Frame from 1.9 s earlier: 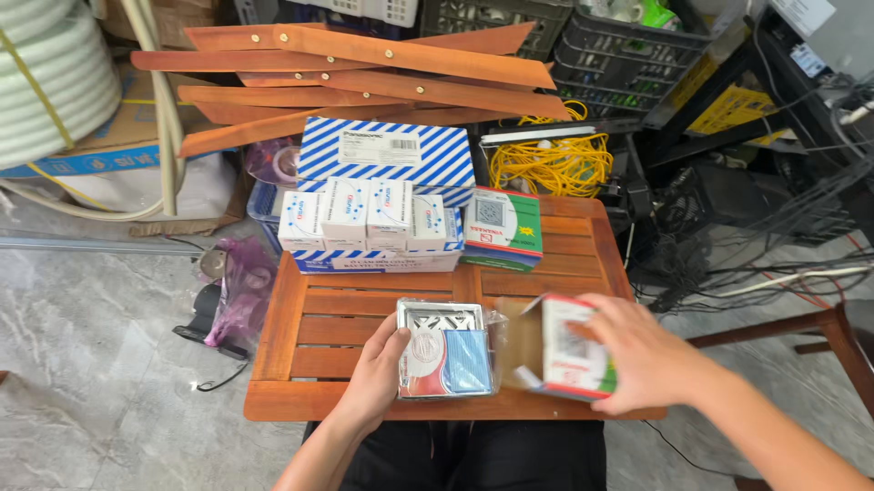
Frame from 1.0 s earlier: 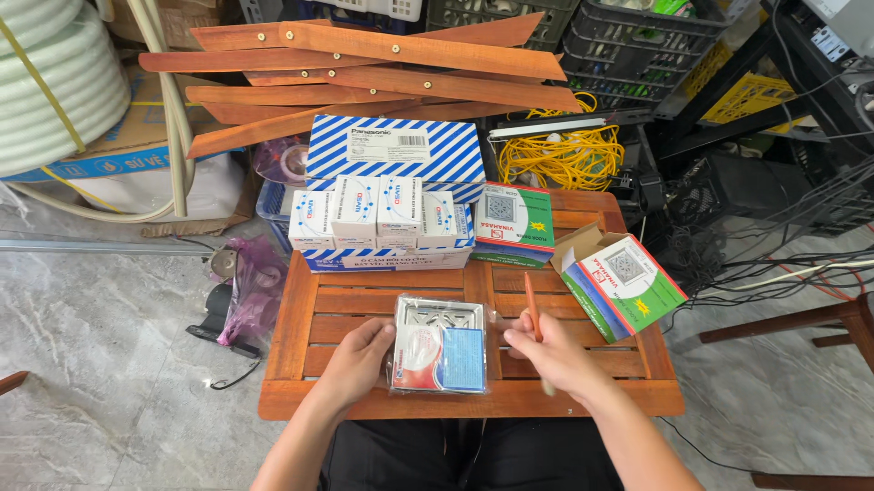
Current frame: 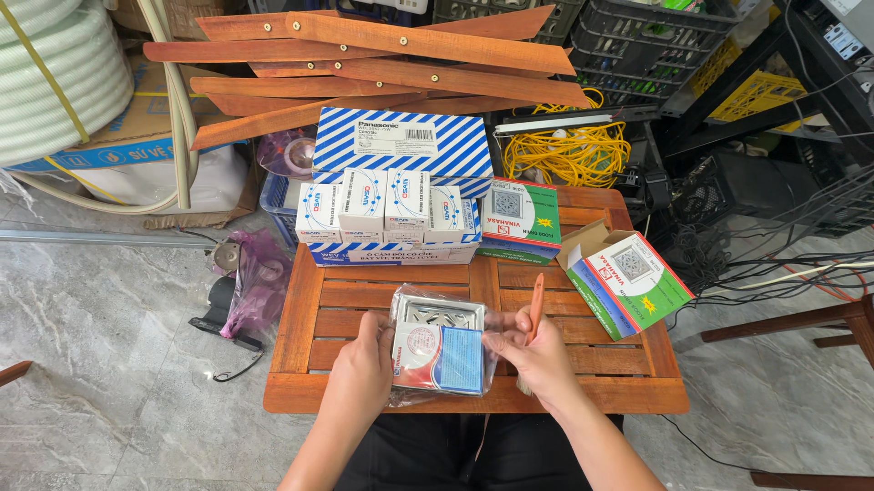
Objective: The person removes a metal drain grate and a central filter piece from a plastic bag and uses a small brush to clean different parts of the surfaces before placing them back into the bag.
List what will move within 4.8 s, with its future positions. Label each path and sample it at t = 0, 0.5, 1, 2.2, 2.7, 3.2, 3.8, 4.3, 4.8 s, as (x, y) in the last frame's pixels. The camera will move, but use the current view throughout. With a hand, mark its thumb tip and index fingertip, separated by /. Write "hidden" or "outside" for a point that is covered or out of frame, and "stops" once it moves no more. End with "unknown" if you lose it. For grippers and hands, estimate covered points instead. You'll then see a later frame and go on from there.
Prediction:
clear plastic bag with red and blue card: (440, 348) (438, 350) (441, 336) (452, 326) (447, 349) (439, 367) (439, 361) (454, 373) (457, 360)
small orange-handled brush: (533, 331) (522, 341) (525, 332) (549, 356) (549, 358) (536, 358) (537, 355) (546, 350) (573, 340)
square steel drain frame: (440, 344) (442, 347) (445, 334) (472, 322) (465, 351) (453, 371) (454, 363) (467, 371) (492, 345)
square patterned steel grate: (440, 340) (442, 343) (445, 330) (475, 319) (466, 347) (453, 367) (454, 359) (467, 367) (492, 342)
left hand: (386, 332)/(385, 337) (378, 333)/(376, 338) (393, 325)/(389, 333) (441, 366)/(446, 357) (409, 321)/(411, 324) (408, 319)/(396, 343) (411, 313)/(407, 327) (444, 316)/(420, 285) (400, 306)/(400, 304)
right hand: (486, 340)/(525, 334) (480, 348)/(516, 339) (482, 338)/(519, 337) (513, 333)/(552, 351) (508, 351)/(549, 355) (492, 366)/(532, 361) (490, 357)/(536, 355) (501, 351)/(543, 355) (524, 334)/(564, 344)

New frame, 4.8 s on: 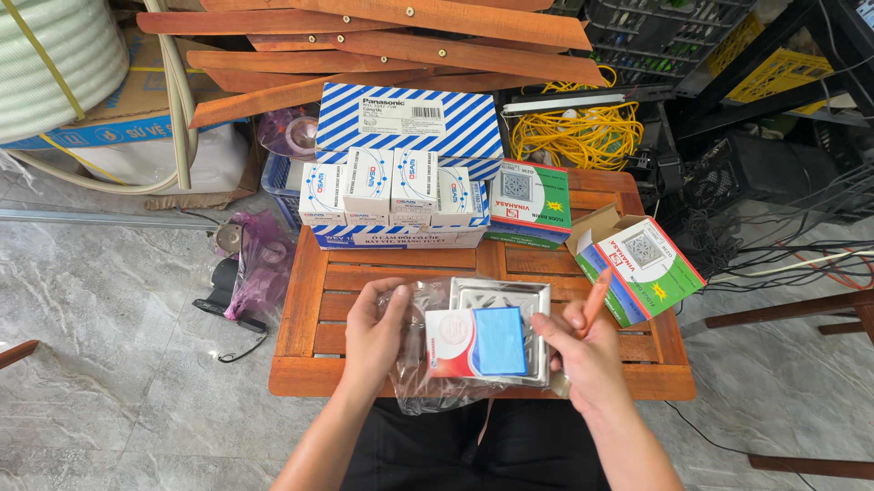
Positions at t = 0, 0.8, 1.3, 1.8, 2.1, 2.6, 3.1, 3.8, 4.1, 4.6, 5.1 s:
clear plastic bag with red and blue card: (464, 346) (476, 355) (407, 308) (367, 302) stops
small orange-handled brush: (583, 327) (630, 288) (677, 307) (677, 332) (610, 335) (656, 320) (622, 305) (588, 276) (511, 260) (509, 269) (583, 323)
square steel drain frame: (500, 331) (530, 325) (573, 328) (573, 334) (548, 340) (564, 342) (534, 326) (501, 298) (428, 293) (407, 299) (407, 299)
square patterned steel grate: (500, 329) (533, 323) (569, 329) (563, 337) (521, 349) (485, 357) (444, 406) (365, 350) (337, 357) (415, 293) (420, 285)
round steel filter piece: hidden hidden hidden hidden hidden (497, 359) (450, 385) (373, 340) (348, 348) hidden hidden
left hand: (406, 291)/(407, 288) (455, 348)/(439, 299) (366, 303)/(352, 281) (451, 335)/(430, 301) (527, 314)/(486, 292) (498, 329)/(518, 322) (444, 383)/(465, 339) (370, 330)/(378, 305) (348, 340)/(368, 307) (433, 317)/(393, 251) (448, 298)/(390, 231)
right hand: (533, 321)/(574, 331) (562, 304)/(621, 308) (613, 310)/(670, 321) (604, 330)/(657, 348) (540, 336)/(598, 356) (581, 325)/(633, 345) (569, 306)/(611, 325) (533, 284)/(571, 296) (464, 269)/(482, 268) (465, 280)/(499, 291) (540, 319)/(573, 341)

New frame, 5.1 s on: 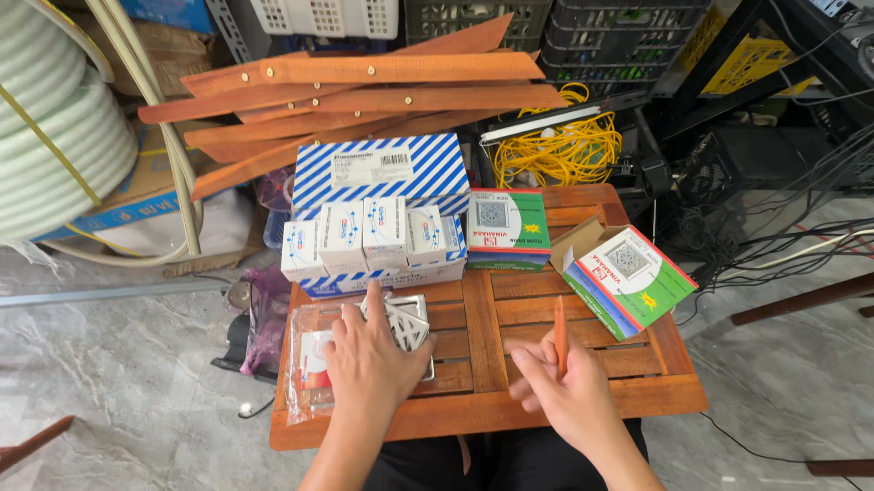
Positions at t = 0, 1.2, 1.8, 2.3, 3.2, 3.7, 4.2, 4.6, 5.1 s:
small orange-handled brush: (561, 348) (643, 346) (610, 338) (587, 364) (602, 374) (527, 375) (527, 382) (546, 377) (563, 403)
square patterned steel grate: (403, 327) (511, 346) (511, 345) (511, 342) (498, 349) (515, 374) (511, 369) stops
left hand: (432, 336)/(369, 278) (494, 346)/(511, 320) (517, 378)/(513, 327) (499, 388)/(512, 327) (469, 356)/(489, 320) (448, 331)/(527, 338) (455, 331)/(520, 343) (472, 338)/(515, 344) (475, 341)/(507, 343)
right hand: (518, 348)/(554, 367) (636, 328)/(616, 343) (575, 329)/(568, 331) (563, 347)/(566, 343) (590, 353)/(591, 352) (508, 374)/(502, 351) (511, 385)/(503, 362) (532, 377)/(527, 359) (543, 408)/(540, 391)

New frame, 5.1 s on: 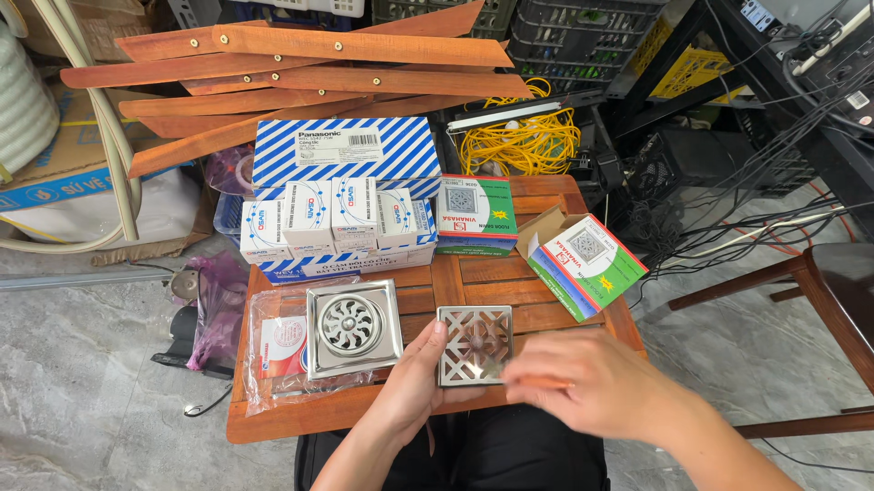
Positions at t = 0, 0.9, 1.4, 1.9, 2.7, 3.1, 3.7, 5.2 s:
small orange-handled brush: (530, 378) (544, 373) (573, 341) (564, 372) (539, 397) (574, 368) (517, 422) (520, 411)
square patterned steel grate: (474, 346) (465, 344) (502, 374) (476, 379) (480, 385) (472, 380) (472, 374) (479, 384)
left hand: (443, 322)/(474, 324) (433, 322)/(460, 322) (485, 353)/(477, 324) (438, 347)/(511, 351) (442, 349)/(503, 331) (428, 347)/(491, 326) (428, 338)/(494, 321) (429, 331)/(511, 333)
right hand: (511, 383)/(508, 368) (530, 386)/(522, 372) (566, 340)/(553, 325) (553, 368)/(538, 350) (522, 377)/(508, 375) (557, 363)/(548, 355) (494, 402)/(485, 389) (493, 434)/(473, 416)

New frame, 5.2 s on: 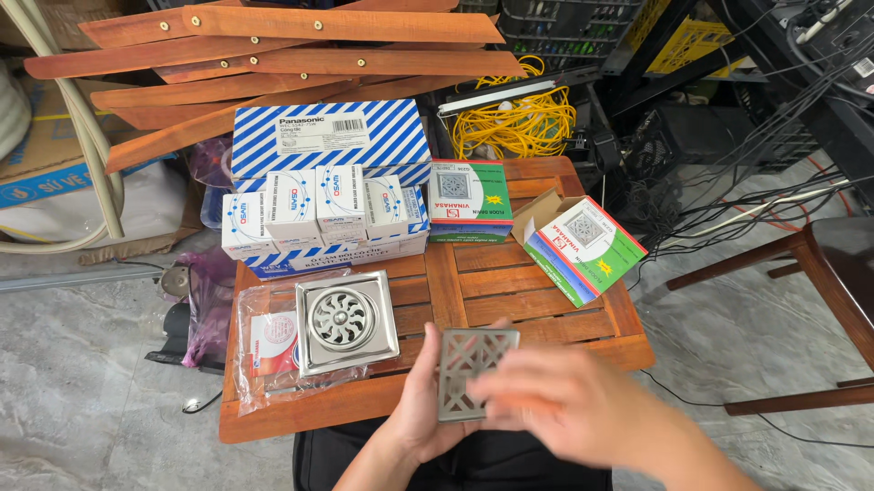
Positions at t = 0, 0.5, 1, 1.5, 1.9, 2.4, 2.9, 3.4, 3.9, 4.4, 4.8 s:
small orange-handled brush: (519, 400) (509, 395) (530, 342) (541, 389) (545, 356) (661, 394) (632, 388) (607, 394) (609, 383) (576, 341) (568, 341)
square patterned steel grate: (477, 372) (468, 367) (469, 361) (464, 355) (465, 350) (540, 336) (551, 318) (538, 318) stops
round steel filter piece: (341, 318) (341, 318) (341, 318) (341, 318) (341, 318) (341, 318) (341, 318) (341, 318) (356, 316) (484, 340) (482, 347)
left hand: (423, 321)/(508, 320) (415, 317)/(500, 313) (412, 315)/(495, 305) (409, 310)/(491, 301) (405, 307)/(490, 295) (567, 357)/(544, 290) (583, 358)/(549, 291) (337, 323)/(297, 315) (339, 308)/(350, 285) (445, 311)/(482, 302) (454, 319)/(487, 313)
right hand: (492, 424)/(471, 406) (484, 433)/(471, 419) (522, 346)/(494, 328) (527, 393)/(516, 376) (543, 361)/(520, 342) (633, 413)/(607, 399) (632, 389)/(611, 374) (595, 391)/(579, 381) (589, 375)/(573, 372) (559, 333)/(552, 321) (546, 333)/(536, 327)

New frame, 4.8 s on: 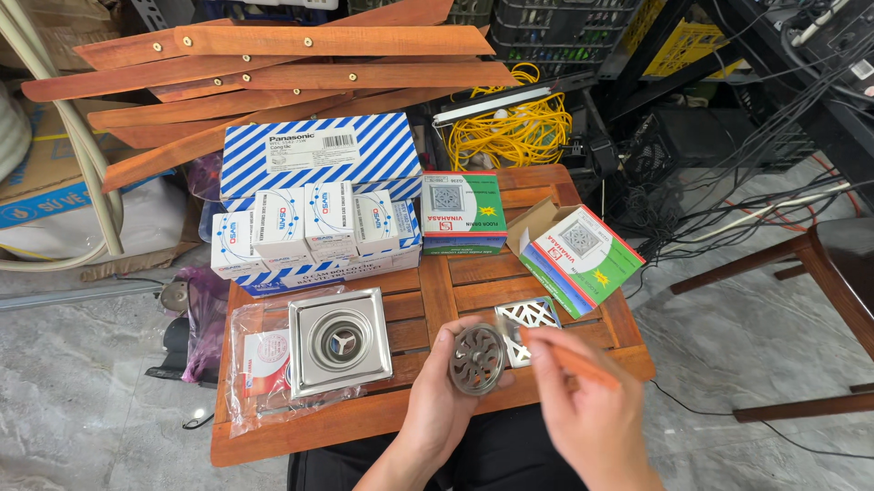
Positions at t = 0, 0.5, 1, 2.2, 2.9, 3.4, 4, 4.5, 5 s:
small orange-handled brush: (560, 355) (516, 404) (515, 413) (508, 402) (513, 435) (535, 383) (546, 395) (550, 373) (518, 370)
left hand: (446, 332)/(480, 326) (442, 330)/(475, 322) (426, 326)/(467, 318) (439, 336)/(480, 332) (417, 330)/(485, 342) (416, 329)/(482, 341) (415, 327)/(478, 335) (422, 329)/(482, 338) (422, 336)/(480, 336)
right hand: (537, 347)/(528, 341) (500, 385)/(489, 370) (486, 408)/(477, 396) (489, 397)/(480, 383) (497, 431)/(481, 417) (519, 413)/(496, 395) (527, 420)/(512, 403) (532, 387)/(510, 369) (500, 369)/(496, 358)

